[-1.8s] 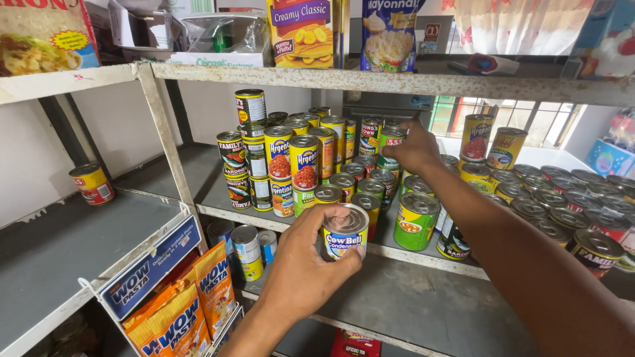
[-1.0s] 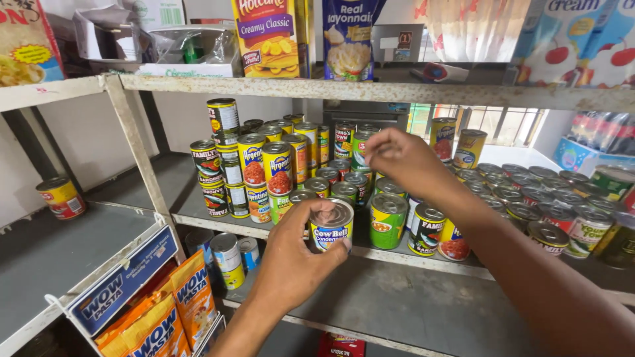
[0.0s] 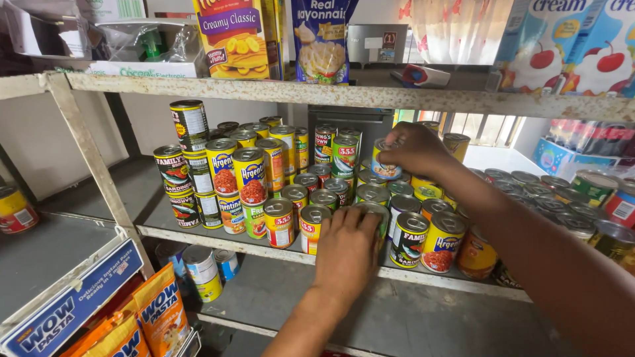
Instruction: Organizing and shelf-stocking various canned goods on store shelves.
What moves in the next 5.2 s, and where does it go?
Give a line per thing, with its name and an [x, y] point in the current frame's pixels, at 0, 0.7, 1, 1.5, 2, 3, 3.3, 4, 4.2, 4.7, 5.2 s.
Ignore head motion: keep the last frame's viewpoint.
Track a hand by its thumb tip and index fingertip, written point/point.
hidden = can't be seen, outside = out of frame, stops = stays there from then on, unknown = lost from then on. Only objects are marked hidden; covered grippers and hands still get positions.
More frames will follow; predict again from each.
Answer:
Cow Bell condensed milk can: [386, 160] [370, 150] [369, 152] [378, 154] stops
red and yellow 555 can: [12, 210] [12, 210] [12, 210] [12, 210] [12, 210] [12, 210] [12, 210] [3, 211] [20, 204] [9, 216] outside
left hand: [375, 238]/[377, 216] [368, 231]/[374, 214] [366, 231]/[373, 213] [365, 230]/[373, 214] [382, 265]/[380, 228] unknown
right hand: [381, 159]/[391, 144] [364, 146]/[376, 135] [363, 148]/[375, 136] [381, 153]/[388, 128] [442, 279]/[434, 242] outside outside outside [3, 214]/[11, 184] outside/[9, 196] outside

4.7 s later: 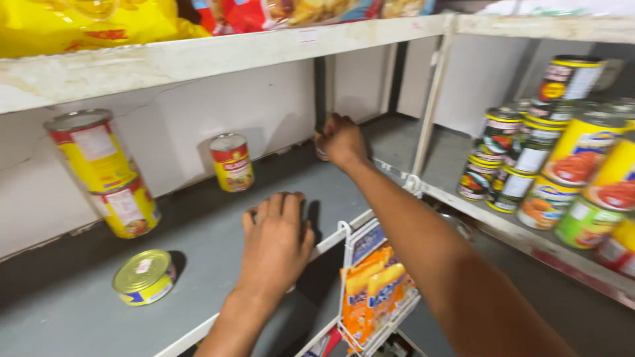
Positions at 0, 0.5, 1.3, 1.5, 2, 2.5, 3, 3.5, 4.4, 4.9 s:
red and yellow 555 can: [322, 145] [391, 171] outside outside outside outside outside outside hidden hidden
left hand: [308, 226]/[299, 196] [392, 249]/[358, 200] outside outside outside outside outside outside outside outside/[150, 342]
right hand: [318, 136]/[330, 130] [389, 173]/[414, 146] outside outside outside outside outside outside outside [269, 279]/[273, 255]

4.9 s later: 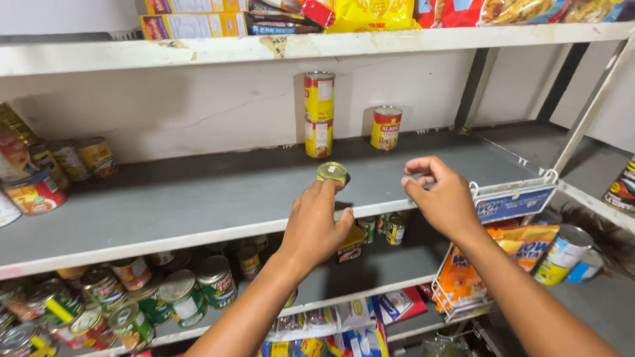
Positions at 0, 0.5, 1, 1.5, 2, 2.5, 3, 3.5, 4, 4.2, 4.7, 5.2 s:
red and yellow Alaska milk can: [386, 128] [385, 131] [387, 129] [385, 128] [389, 127] [389, 128] [463, 135] [473, 132] [463, 124] [462, 125] [465, 121] [468, 117]
red and yellow Alaska milk can: [319, 96] [319, 96] [319, 96] [317, 97] [320, 94] [337, 94] [408, 98] [431, 106] [437, 106] [438, 107] [441, 107] [469, 94]
red and yellow Alaska milk can: [319, 138] [319, 138] [319, 138] [322, 140] [325, 139] [340, 139] [398, 147] [426, 154] [431, 154] [431, 155] [432, 155] [426, 148]
flat yellow tuna can: [331, 175] [336, 178] [309, 175] [285, 173] stops
left hand: [350, 210]/[339, 186] [340, 187]/[329, 166] [315, 165]/[297, 141] [339, 121]/[303, 109] [336, 119]/[316, 116] [352, 121]/[332, 113] [416, 135]/[407, 128] [443, 143]/[432, 137] [446, 141]/[433, 133] [448, 143]/[439, 137] [449, 151]/[429, 123] [445, 152]/[412, 121]
right hand: [404, 181]/[409, 170] [380, 135]/[401, 112] [379, 136]/[397, 117] [378, 131]/[398, 121] [380, 130]/[400, 120] [382, 126]/[404, 116] [455, 134]/[482, 121] [464, 133]/[491, 119] [456, 123]/[482, 111] [455, 124]/[481, 113] [447, 108]/[454, 90] [454, 102]/[471, 87]

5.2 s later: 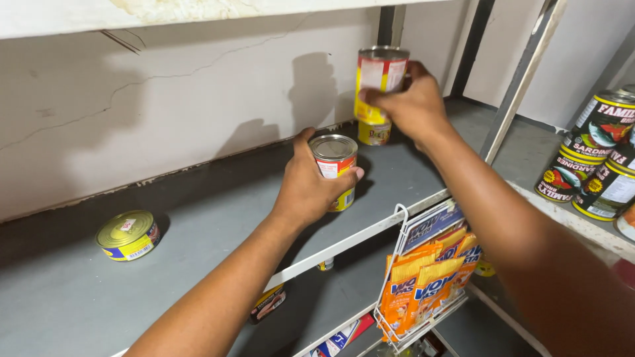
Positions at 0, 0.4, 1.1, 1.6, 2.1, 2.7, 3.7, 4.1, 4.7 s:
red and yellow Alaska milk can: [380, 85] [384, 78] [384, 73] [389, 71] [406, 84] [445, 147] [441, 137] [412, 130] [413, 124]
red and yellow Alaska milk can: [334, 173] [335, 173] [338, 172] [338, 172] [338, 172] [337, 169] [380, 145] [374, 146] [380, 147]
left hand: [361, 173]/[311, 130] [360, 174]/[312, 132] [365, 173]/[316, 131] [362, 173]/[314, 130] [364, 175]/[313, 132] [365, 173]/[325, 135] [406, 147]/[369, 119] [397, 148]/[363, 120] [402, 158]/[373, 118]
right hand: [362, 97]/[381, 72] [367, 83]/[395, 66] [368, 80]/[397, 60] [369, 101]/[398, 79] [385, 114]/[411, 91] [425, 176]/[465, 139] [431, 166]/[461, 113] [407, 150]/[424, 112] [430, 149]/[443, 113]

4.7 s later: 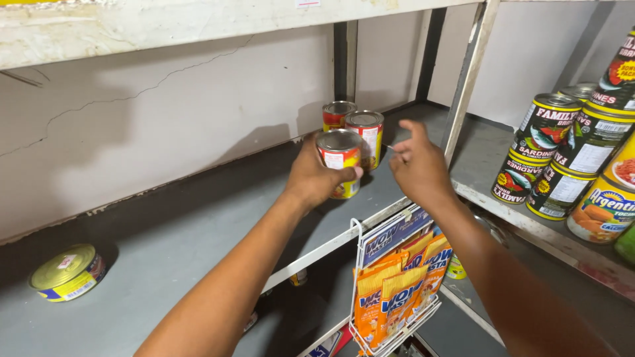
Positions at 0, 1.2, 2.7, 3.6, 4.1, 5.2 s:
red and yellow Alaska milk can: [340, 164] [402, 158] [400, 150] stops
left hand: [362, 173]/[332, 134] [363, 158]/[342, 135] [365, 153]/[351, 136] [365, 154]/[343, 135] [356, 187]/[358, 164] [267, 311]/[258, 293]
right hand: [391, 161]/[402, 125] [392, 181]/[423, 148] [409, 176]/[414, 172] [407, 176]/[412, 173] [406, 173]/[413, 171] [273, 283]/[279, 263]

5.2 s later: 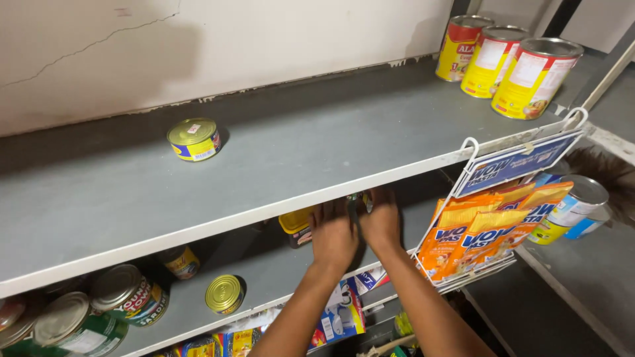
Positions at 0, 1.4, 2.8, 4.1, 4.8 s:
green Fresca can: [353, 203] [378, 221] [436, 107] [438, 70] [442, 60]
green Fresca can: [368, 201] [409, 217] [477, 116] [465, 84] [466, 74]
left hand: [351, 222]/[345, 205] [381, 239]/[373, 222] [446, 115]/[426, 71] [434, 84]/[416, 69] [435, 81]/[431, 77]
right hand: [359, 201]/[368, 184] [394, 231]/[410, 216] [476, 124]/[503, 87] [459, 98]/[487, 84] [461, 96]/[472, 96]

